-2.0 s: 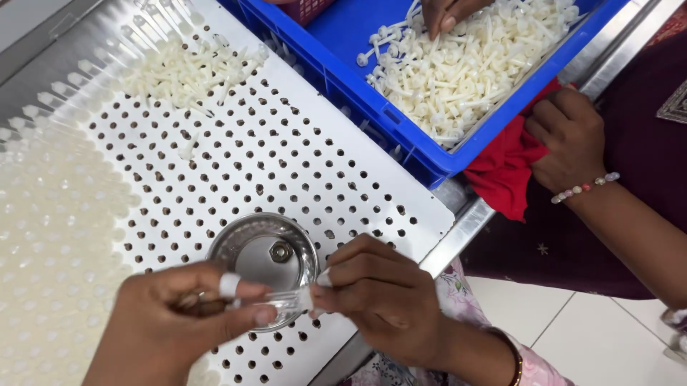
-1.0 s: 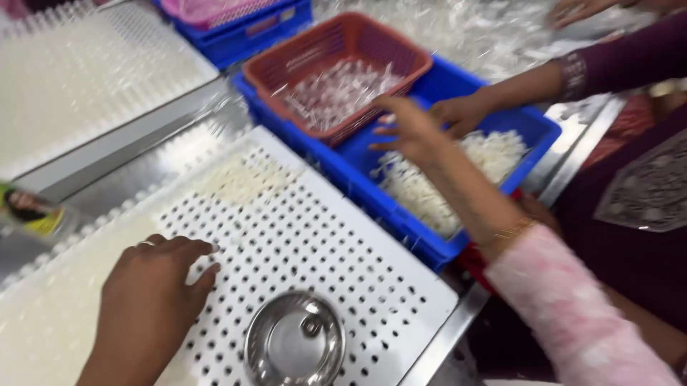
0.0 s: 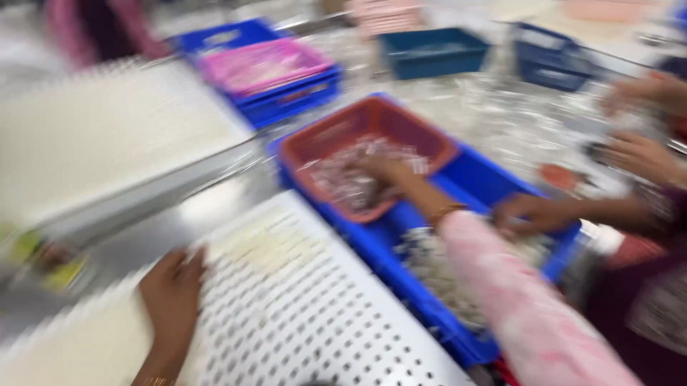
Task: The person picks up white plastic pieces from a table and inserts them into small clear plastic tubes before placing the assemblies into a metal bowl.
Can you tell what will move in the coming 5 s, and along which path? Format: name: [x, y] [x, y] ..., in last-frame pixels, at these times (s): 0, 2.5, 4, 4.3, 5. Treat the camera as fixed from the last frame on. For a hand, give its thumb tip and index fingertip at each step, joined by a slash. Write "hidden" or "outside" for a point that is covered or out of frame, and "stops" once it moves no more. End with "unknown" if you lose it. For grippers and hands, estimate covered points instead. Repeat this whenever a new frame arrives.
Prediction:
bunch of clear plastic tubes: hidden [361, 170] [220, 247] [234, 268] [234, 268]
right hand: [379, 204]/[344, 168] [384, 202]/[343, 158] [246, 258]/[185, 233] [366, 238]/[349, 210] [384, 326]/[370, 302]

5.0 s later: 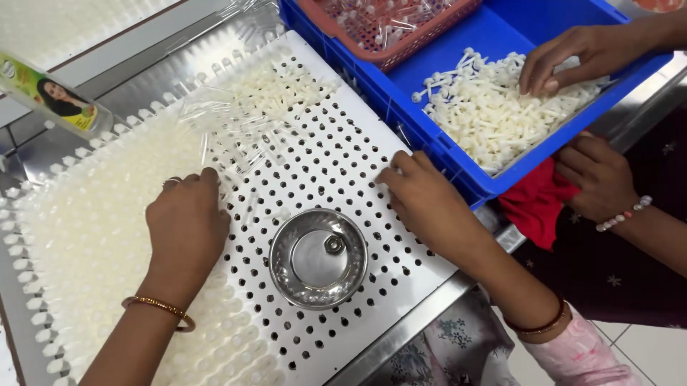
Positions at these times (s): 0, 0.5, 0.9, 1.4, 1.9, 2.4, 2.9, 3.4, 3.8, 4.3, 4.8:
clear plastic tube: hidden [191, 286] [210, 357] [275, 312] [276, 303] [309, 277] [302, 295] [252, 262] [190, 234] hidden hidden
white plastic applicator cap: hidden hidden hidden hidden hidden [377, 206] [388, 282] [266, 253] [188, 234] hidden hidden
left hand: [224, 215]/[213, 196] [196, 306]/[183, 277] [222, 367]/[218, 334] [280, 322]/[264, 296] [281, 312]/[264, 293] [318, 280]/[314, 261] [303, 299]/[296, 286] [260, 279]/[243, 278] [197, 239]/[188, 233] [199, 226]/[192, 214] [211, 194]/[207, 179]
right hand: [392, 205]/[379, 180] [430, 187]/[414, 172] [309, 161]/[278, 136] [285, 195]/[260, 190] [285, 220]/[273, 207] [366, 211]/[381, 204] [389, 285]/[396, 281] [328, 234]/[312, 209] [322, 172]/[309, 154] [320, 135]/[313, 128] [330, 126]/[326, 117]

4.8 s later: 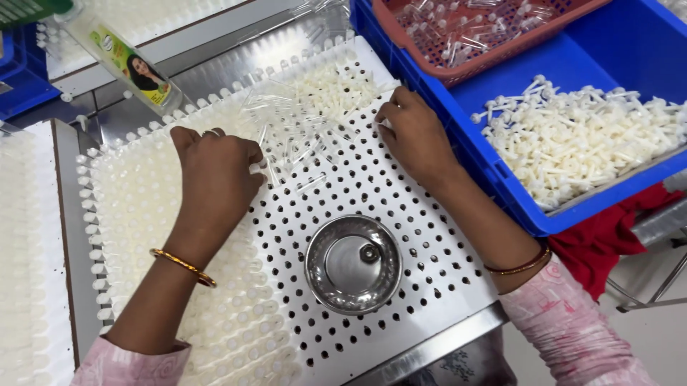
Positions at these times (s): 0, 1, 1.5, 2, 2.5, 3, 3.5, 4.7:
clear plastic tube: [261, 168] [346, 278] [357, 257] [334, 321] [297, 301] [231, 233] hidden hidden
white plastic applicator cap: [384, 121] [449, 268] [443, 271] [365, 312] [324, 291] [230, 231] hidden hidden
white plastic applicator cap: hidden hidden hidden hidden hidden hidden [328, 135] [414, 229]
left hand: [260, 180]/[259, 166] [353, 289]/[356, 268] [354, 265]/[356, 256] [331, 333]/[326, 326] [303, 307]/[294, 299] [235, 238]/[226, 234] [238, 223]/[245, 213] [300, 231]/[297, 219]
right hand: [384, 131]/[382, 122] [444, 270]/[443, 262] [441, 273]/[436, 260] [383, 311]/[379, 314] [347, 292]/[338, 287] [349, 181]/[328, 150] [340, 148]/[325, 130] [410, 237]/[403, 214]

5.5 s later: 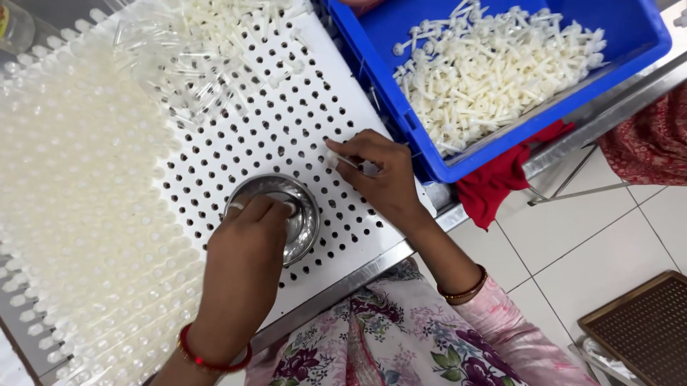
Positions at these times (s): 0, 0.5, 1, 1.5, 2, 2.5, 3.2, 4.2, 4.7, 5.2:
clear plastic tube: [290, 210] [272, 240] [245, 266] [136, 192] hidden hidden hidden hidden hidden hidden
white plastic applicator cap: [340, 160] [308, 243] [271, 262] [137, 186] hidden hidden hidden hidden hidden hidden
clear plastic tube: hidden hidden hidden hidden hidden [216, 221] [291, 222] [160, 185] hidden hidden
white plastic applicator cap: hidden hidden hidden hidden [280, 100] [334, 156] [346, 190] [159, 183] hidden hidden
white plastic applicator cap: hidden hidden hidden hidden hidden hidden hidden hidden [256, 75] [363, 186]
left hand: [278, 229]/[287, 218] [263, 249]/[266, 228] [247, 274]/[240, 258] [163, 205]/[148, 201] [150, 169]/[165, 170] [234, 238]/[234, 217] [278, 232]/[286, 221] [150, 191]/[155, 193] [177, 152]/[190, 147] [283, 246]/[277, 232]
right hand: [336, 166]/[329, 145] [316, 236]/[326, 238] [293, 256]/[289, 255] [299, 149]/[281, 111] [286, 111]/[272, 93] [335, 171]/[332, 163] [346, 191]/[348, 177] [287, 66]/[266, 24] [259, 84]/[256, 68] [356, 193]/[356, 179]

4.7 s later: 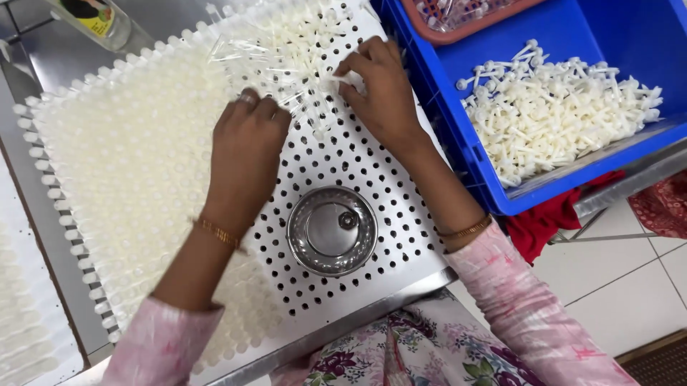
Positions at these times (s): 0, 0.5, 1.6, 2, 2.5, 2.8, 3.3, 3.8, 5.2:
clear plastic tube: hidden [340, 231] [320, 232] [226, 187] [241, 177] hidden hidden hidden hidden
white plastic applicator cap: [341, 80] [421, 191] [342, 232] [226, 185] [241, 175] hidden hidden hidden hidden
clear plastic tube: hidden hidden hidden hidden hidden [310, 108] [295, 151] [287, 236] [323, 254]
white plastic applicator cap: hidden hidden hidden hidden hidden hidden hidden [345, 48] [350, 248]
left hand: [265, 138]/[277, 135] [348, 234]/[346, 220] [320, 240]/[307, 230] [230, 196]/[227, 190] [245, 189]/[244, 175] [307, 125]/[302, 115] [305, 161]/[300, 145] [300, 251]/[304, 230] [326, 265]/[320, 246]
right hand: [342, 88]/[343, 74] [412, 197]/[416, 184] [364, 232]/[357, 217] [353, 62]/[343, 24] [335, 54]/[324, 33] [348, 51]/[346, 38] [348, 59]/[337, 47] [349, 56]/[344, 46] [362, 252]/[361, 247]

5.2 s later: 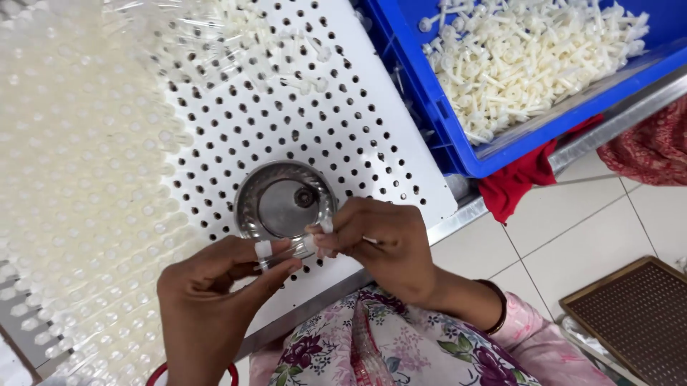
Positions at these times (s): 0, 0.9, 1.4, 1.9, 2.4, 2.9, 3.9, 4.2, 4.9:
clear plastic tube: [286, 252] [200, 174] hidden hidden hidden hidden hidden hidden hidden
white plastic applicator cap: [315, 243] [199, 172] hidden hidden hidden hidden hidden hidden hidden
clear plastic tube: hidden hidden hidden [305, 222] [314, 210] [311, 258] hidden hidden hidden
white plastic applicator cap: hidden [297, 73] [379, 163] [391, 180] [394, 177] [340, 267] hidden hidden hidden
clear plastic tube: hidden hidden hidden hidden hidden hidden hidden [243, 108] [325, 212]
white plastic applicator cap: hidden hidden hidden hidden hidden hidden [280, 49] [370, 147] [388, 144]
left hand: [288, 264]/[281, 243] [198, 186]/[198, 171] [224, 60]/[233, 53] [304, 246]/[308, 230] [318, 229]/[309, 226] [300, 256]/[303, 241] [227, 139]/[226, 135] [237, 122]/[238, 113] [316, 225]/[316, 212]
right hand: [330, 246]/[326, 242] [297, 88]/[289, 68] [392, 178]/[379, 161] [388, 185]/[379, 159] [388, 183]/[385, 163] [355, 257]/[361, 260] [279, 61]/[279, 50] [369, 141]/[374, 141] [388, 156]/[387, 139]

